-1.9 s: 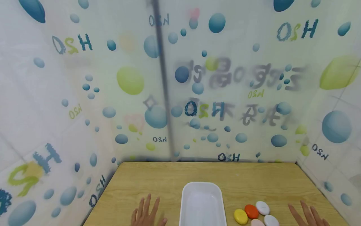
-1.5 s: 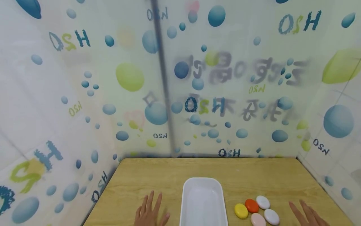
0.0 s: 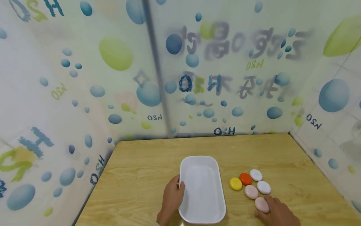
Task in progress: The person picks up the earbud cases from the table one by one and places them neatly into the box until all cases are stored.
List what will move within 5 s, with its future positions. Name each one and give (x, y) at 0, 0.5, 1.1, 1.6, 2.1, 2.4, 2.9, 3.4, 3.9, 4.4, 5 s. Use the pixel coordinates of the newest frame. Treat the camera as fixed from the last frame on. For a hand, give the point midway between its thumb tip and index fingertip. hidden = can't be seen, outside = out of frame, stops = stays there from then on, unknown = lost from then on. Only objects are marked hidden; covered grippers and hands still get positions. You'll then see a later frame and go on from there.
pink round earbud case: (262, 205) (260, 200) (238, 177) (225, 172) (210, 171) (203, 173) (197, 177) (196, 180) (194, 182) stops
right hand: (255, 207) (254, 201) (234, 179) (220, 174) (205, 173) (198, 175) (192, 178) (191, 181) (190, 183) (189, 182) (206, 169)

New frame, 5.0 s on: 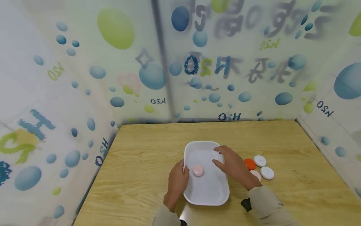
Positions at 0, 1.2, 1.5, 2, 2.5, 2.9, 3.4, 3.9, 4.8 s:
white round earbud case: (260, 161) (260, 161) (260, 160) (260, 160) (261, 158) (261, 155) (255, 150) (246, 147) (221, 148)
right hand: (211, 156) (256, 158) (256, 158) (255, 159) (256, 158) (256, 154) (251, 150) (243, 148) (217, 149)

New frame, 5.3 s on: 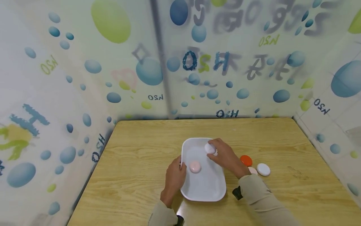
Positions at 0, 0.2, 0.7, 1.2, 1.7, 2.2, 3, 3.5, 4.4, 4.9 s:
white round earbud case: (210, 148) (207, 150) (203, 153) (201, 156) stops
right hand: (205, 149) (202, 150) (198, 154) (197, 156) (197, 154) (207, 147) (240, 153) (243, 157) stops

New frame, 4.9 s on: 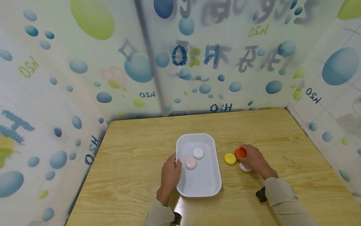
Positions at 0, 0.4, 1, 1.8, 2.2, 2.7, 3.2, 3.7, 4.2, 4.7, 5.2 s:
orange-red round earbud case: (241, 153) (240, 153) (236, 148) (224, 147) (215, 148) (203, 156) (197, 164) (194, 171) (193, 174) stops
right hand: (236, 153) (236, 152) (232, 149) (219, 147) (210, 149) (197, 158) (191, 164) (189, 172) (188, 173) (193, 161) (212, 148)

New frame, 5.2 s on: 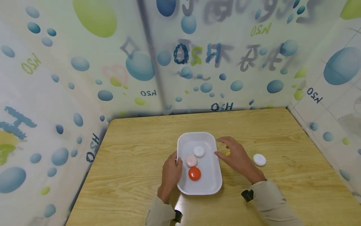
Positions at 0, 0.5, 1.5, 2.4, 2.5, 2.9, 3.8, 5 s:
yellow round earbud case: (228, 154) (228, 154) (231, 157) (231, 157) (231, 157) (231, 154) (219, 148) (201, 160)
right hand: (214, 147) (225, 152) (226, 157) (226, 157) (226, 157) (226, 154) (214, 149) (196, 162)

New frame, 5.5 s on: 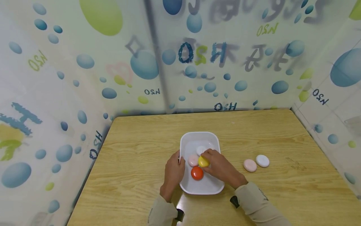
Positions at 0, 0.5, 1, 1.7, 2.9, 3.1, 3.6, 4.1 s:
white round earbud case: (262, 161) (262, 161) (262, 161) (262, 161) (264, 160) (264, 160) (263, 158) (257, 153)
right hand: (198, 163) (200, 158) (216, 149) (252, 153) (260, 159) (259, 159) (258, 159) (253, 154)

